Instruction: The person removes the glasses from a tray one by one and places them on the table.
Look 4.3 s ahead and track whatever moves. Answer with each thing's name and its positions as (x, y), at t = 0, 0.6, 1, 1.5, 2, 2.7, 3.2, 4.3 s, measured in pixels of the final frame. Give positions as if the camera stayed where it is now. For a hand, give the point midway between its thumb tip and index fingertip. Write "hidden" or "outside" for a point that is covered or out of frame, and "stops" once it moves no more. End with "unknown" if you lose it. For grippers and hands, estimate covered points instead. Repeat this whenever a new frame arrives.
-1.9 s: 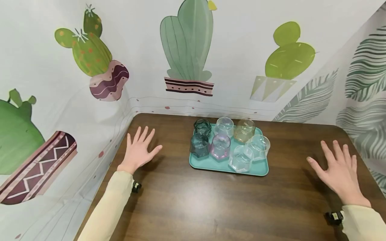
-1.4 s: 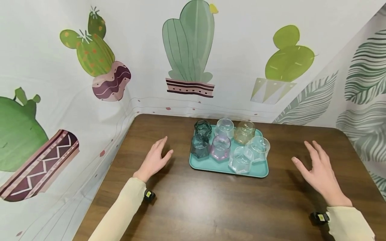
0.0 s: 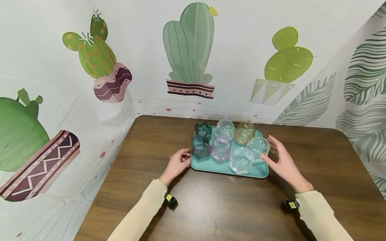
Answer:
small clear faceted glass: (258, 150) (258, 150) (258, 150) (259, 150) (264, 147) (282, 138) (284, 132) (279, 127)
right hand: (267, 146) (263, 147) (262, 147) (262, 148) (268, 145) (287, 135) (290, 128) (285, 123)

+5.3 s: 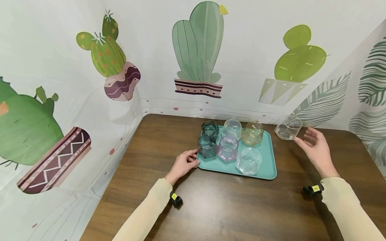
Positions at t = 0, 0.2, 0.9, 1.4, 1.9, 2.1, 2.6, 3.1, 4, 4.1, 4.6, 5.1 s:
wide clear faceted glass: (249, 161) (249, 161) (249, 161) (249, 161) (249, 161) (249, 161) (249, 161) (252, 162) (279, 159) (283, 158) (304, 154) (315, 146)
right hand: (305, 133) (302, 137) (286, 150) (272, 157) (257, 160) (254, 160) (252, 160) (256, 160) (284, 158) (288, 158) (310, 153) (321, 145)

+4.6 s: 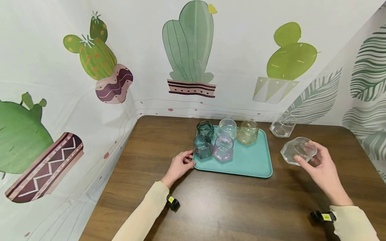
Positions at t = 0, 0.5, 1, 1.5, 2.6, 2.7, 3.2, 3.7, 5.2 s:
wide clear faceted glass: (299, 151) (309, 143) (313, 135) (311, 129) (307, 127) stops
right hand: (305, 151) (316, 142) (321, 132) (317, 127) (312, 125) (312, 125) (314, 125) (319, 129) (276, 130)

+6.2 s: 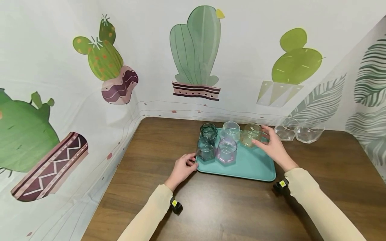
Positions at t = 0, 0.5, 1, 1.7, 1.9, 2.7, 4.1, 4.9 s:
amber faceted glass: (251, 135) (251, 135) (252, 137) (265, 143) (269, 144) (295, 147) (340, 147) (337, 136)
right hand: (259, 132) (255, 131) (255, 133) (267, 141) (273, 142) (299, 145) (348, 144) (347, 134)

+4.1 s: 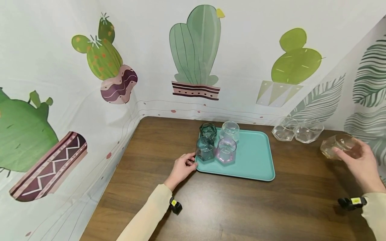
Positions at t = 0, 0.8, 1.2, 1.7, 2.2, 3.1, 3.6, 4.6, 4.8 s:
amber faceted glass: (338, 147) (336, 136) (334, 134) stops
right hand: (346, 144) (345, 134) (344, 132) (343, 130) (342, 130) (343, 137) (336, 143) (308, 152) (301, 152)

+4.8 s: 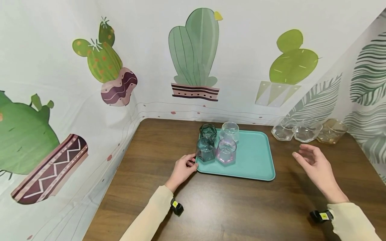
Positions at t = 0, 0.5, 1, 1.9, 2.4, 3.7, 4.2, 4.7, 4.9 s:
purple faceted glass: (226, 151) (226, 151) (226, 151) (226, 151) (226, 151) (226, 151) (227, 151) (231, 154) (234, 155)
right hand: (301, 151) (283, 149) (268, 149) (247, 149) (237, 150) (230, 150) (230, 150) (234, 153) (237, 154)

